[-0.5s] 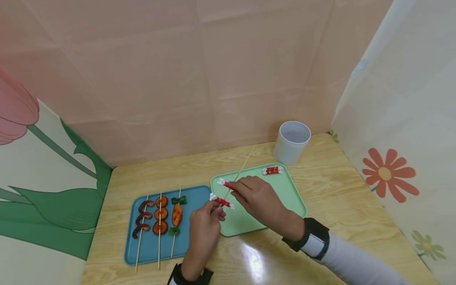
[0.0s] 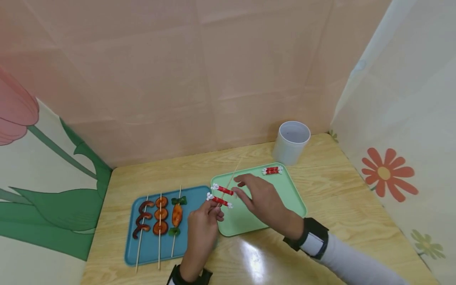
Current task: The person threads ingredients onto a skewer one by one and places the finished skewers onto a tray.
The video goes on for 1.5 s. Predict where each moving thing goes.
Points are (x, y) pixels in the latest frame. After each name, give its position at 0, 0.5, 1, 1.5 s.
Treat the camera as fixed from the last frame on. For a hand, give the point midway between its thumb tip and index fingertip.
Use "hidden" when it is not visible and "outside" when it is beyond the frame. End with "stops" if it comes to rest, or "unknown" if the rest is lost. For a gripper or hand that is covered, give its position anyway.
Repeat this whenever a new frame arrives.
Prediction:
thin wooden skewer: (229, 182) (220, 178) (221, 176) (231, 184)
red and white toy crab stick: (219, 201) (209, 204) (210, 203) (215, 206)
red and white toy crab stick: (224, 190) (214, 194) (215, 192) (223, 197)
red and white toy crab stick: (272, 173) (270, 173) (269, 170) (260, 159)
left hand: (232, 207) (222, 209) (223, 208) (227, 212)
right hand: (247, 185) (286, 171) (281, 172) (271, 159)

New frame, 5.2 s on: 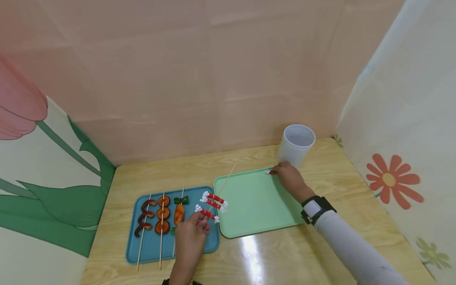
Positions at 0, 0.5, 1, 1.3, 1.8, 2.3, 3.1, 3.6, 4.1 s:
thin wooden skewer: (222, 188) (223, 187) (234, 184) (234, 184) (235, 185) (233, 186) (235, 180) (206, 197) (195, 207)
red and white toy crab stick: (207, 214) (208, 213) (215, 211) (215, 210) (217, 211) (218, 209) (222, 206) (200, 221) (194, 230)
red and white toy crab stick: (214, 203) (215, 204) (223, 201) (223, 202) (224, 201) (224, 200) (228, 196) (204, 210) (194, 220)
red and white toy crab stick: (216, 198) (217, 198) (225, 196) (225, 196) (227, 196) (227, 193) (230, 189) (205, 204) (195, 216)
red and white toy crab stick: (274, 172) (272, 173) (253, 159) (254, 158) (253, 159) (237, 178) (235, 184) (207, 199) (195, 211)
left hand: (218, 221) (219, 220) (225, 217) (225, 216) (226, 217) (227, 216) (232, 213) (215, 228) (209, 237)
right hand: (289, 171) (285, 173) (265, 161) (266, 160) (264, 163) (251, 178) (245, 186) (254, 188) (265, 197)

